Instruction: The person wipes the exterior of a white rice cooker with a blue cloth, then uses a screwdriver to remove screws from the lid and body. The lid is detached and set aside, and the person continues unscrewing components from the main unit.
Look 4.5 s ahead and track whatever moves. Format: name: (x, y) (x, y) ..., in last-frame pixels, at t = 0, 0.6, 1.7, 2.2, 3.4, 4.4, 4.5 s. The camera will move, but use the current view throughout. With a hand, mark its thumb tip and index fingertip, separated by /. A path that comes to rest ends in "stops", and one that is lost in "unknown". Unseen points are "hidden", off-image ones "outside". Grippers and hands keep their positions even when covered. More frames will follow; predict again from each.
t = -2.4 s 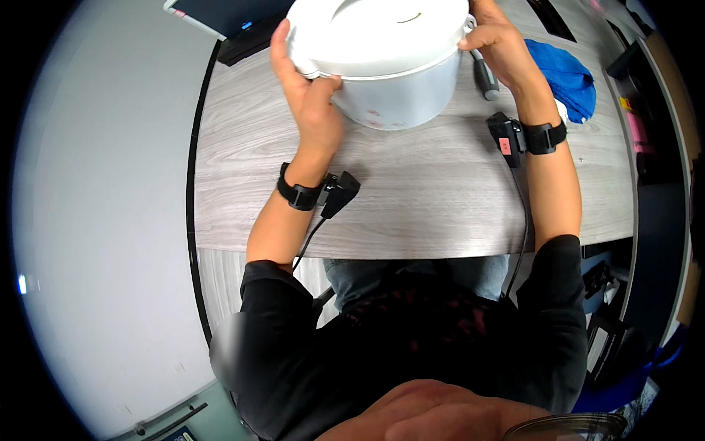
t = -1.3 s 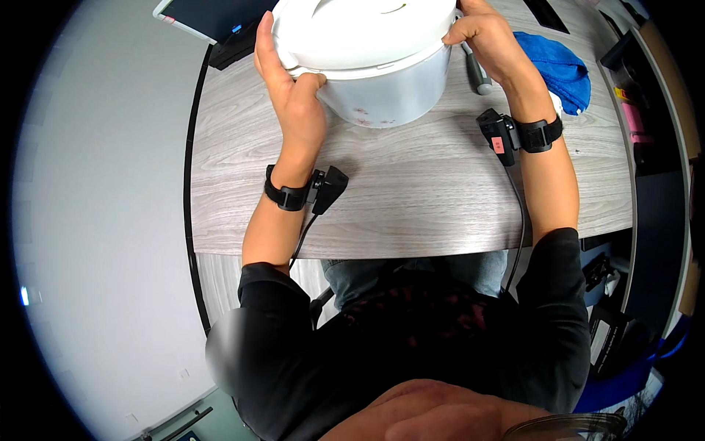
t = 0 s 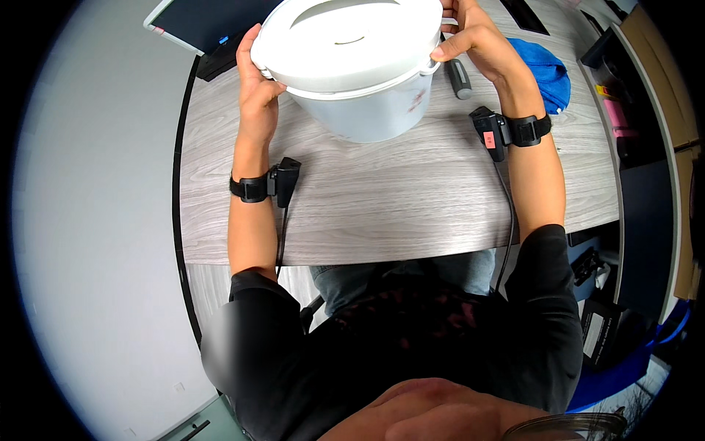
white rice cooker lid: (348, 42) (346, 42) (350, 41) (352, 38) (302, 20) (221, 167) (221, 167)
left hand: (280, 87)/(259, 26) (271, 87)/(251, 25) (293, 89)/(257, 22) (297, 85)/(249, 23) (215, 81)/(209, 30) (196, 200)/(190, 185) (197, 200)/(191, 184)
right hand: (439, 57)/outside (440, 53)/outside (439, 55)/outside (446, 51)/outside outside (247, 135)/(260, 137) (249, 134)/(261, 137)

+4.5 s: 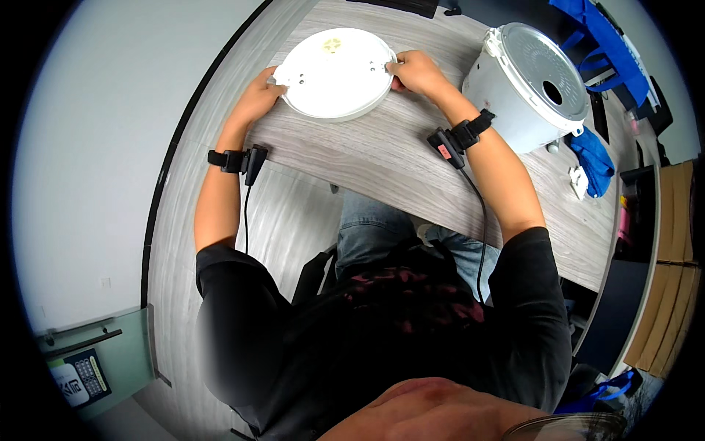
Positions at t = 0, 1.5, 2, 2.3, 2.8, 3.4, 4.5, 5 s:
white rice cooker lid: (335, 74) (354, 56) stops
gray-handled screwdriver: (553, 146) (553, 146) (553, 146) (558, 122) (607, 158) (632, 150) (632, 105) (632, 107)
left hand: (285, 87)/(282, 71) (472, 113)/(481, 93) (544, 160)/(558, 147) (537, 143)/(549, 129) (545, 166)/(560, 154) (559, 156)/(546, 154) (564, 97)/(572, 97) (567, 99)/(572, 95)
right hand: (385, 65)/(389, 75) (517, 156)/(514, 154) (537, 135)/(556, 136) (538, 131)/(554, 129) (600, 141)/(601, 139) (630, 101)/(624, 90) (616, 60)/(614, 54) (615, 64)/(615, 52)

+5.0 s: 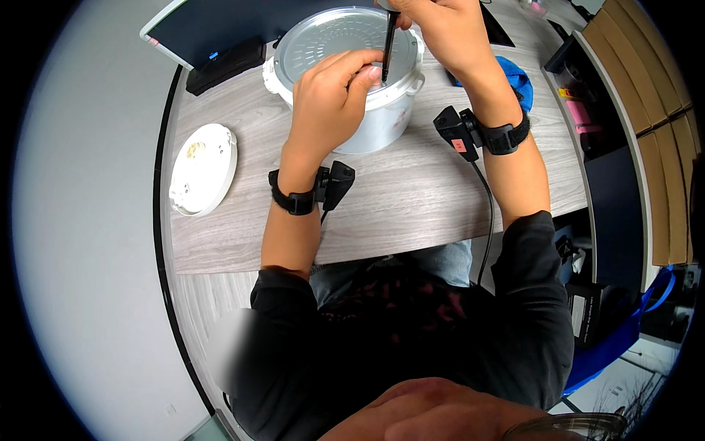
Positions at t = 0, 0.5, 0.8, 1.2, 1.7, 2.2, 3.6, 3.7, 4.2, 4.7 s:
gray-handled screwdriver: (392, 22) (389, 26) (388, 26) (374, 31) (385, 27) (393, 38) (396, 42) (399, 40) (392, 40) (388, 41)
left hand: (373, 68)/(381, 56) (376, 71)/(381, 58) (386, 67)/(392, 57) (390, 70)/(373, 73) (385, 68)/(385, 65) (389, 88)/(381, 75) (381, 90)/(374, 79) stops
right hand: outside outside outside (361, 14)/outside (370, 4)/outside outside outside outside outside outside

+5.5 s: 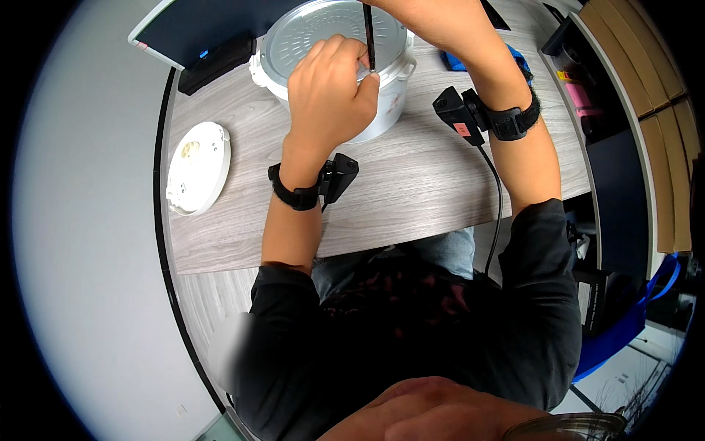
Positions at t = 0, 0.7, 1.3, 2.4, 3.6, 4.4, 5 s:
gray-handled screwdriver: (368, 22) (373, 19) (375, 19) (372, 20) (374, 20) (410, 17) (548, 106)
left hand: (371, 74)/(362, 65) (373, 74)/(363, 65) (373, 75)/(366, 66) (372, 74)/(366, 66) (374, 73)/(365, 65) (376, 65)/(373, 58) (469, 117)/(465, 115)
right hand: outside outside outside outside outside outside (554, 89)/(551, 82)

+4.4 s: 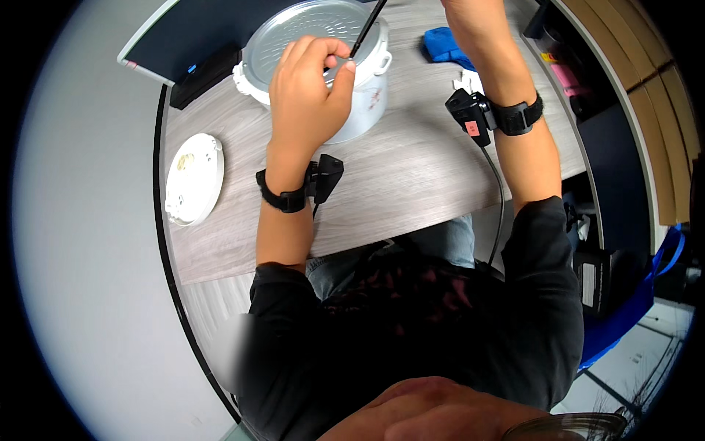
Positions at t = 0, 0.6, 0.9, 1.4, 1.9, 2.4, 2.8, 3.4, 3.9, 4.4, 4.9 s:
gray-handled screwdriver: (374, 13) (528, 85) (523, 120) (513, 127) (518, 120) (394, 61) (337, 63) (386, 35) (355, 0) (337, 3) (330, 6)
left hand: (348, 64)/(345, 58) (448, 104)/(444, 103) (473, 107)/(473, 111) (486, 104)/(484, 105) (480, 112)/(482, 99) (356, 121)/(358, 97) (281, 107)/(267, 75) (335, 94)/(324, 75) (340, 62)/(345, 48) (338, 53)/(346, 44) (336, 57)/(341, 50)
right hand: outside (532, 68)/(528, 61) (521, 109)/(517, 109) (511, 117)/(510, 116) (515, 112)/(512, 108) (378, 75)/(374, 40) (323, 87)/(321, 60) (366, 35)/(366, 21) outside outside outside

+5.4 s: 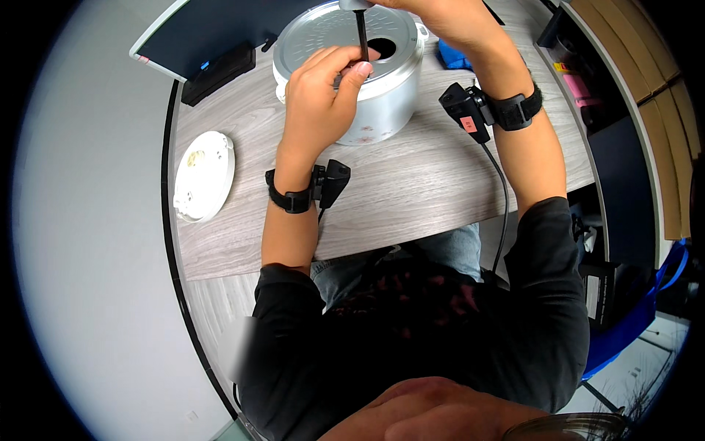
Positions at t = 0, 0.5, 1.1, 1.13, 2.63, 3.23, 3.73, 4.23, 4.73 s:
gray-handled screwdriver: (360, 15) (363, 25) (363, 27) (363, 27) (366, 23) (362, 30) (369, 32) stops
left hand: (366, 64)/(370, 53) (382, 81)/(364, 64) (372, 87)/(358, 73) (372, 86)/(358, 73) (360, 83)/(358, 73) (362, 84)/(359, 71) stops
right hand: outside outside outside outside outside outside (337, 1)/outside outside outside

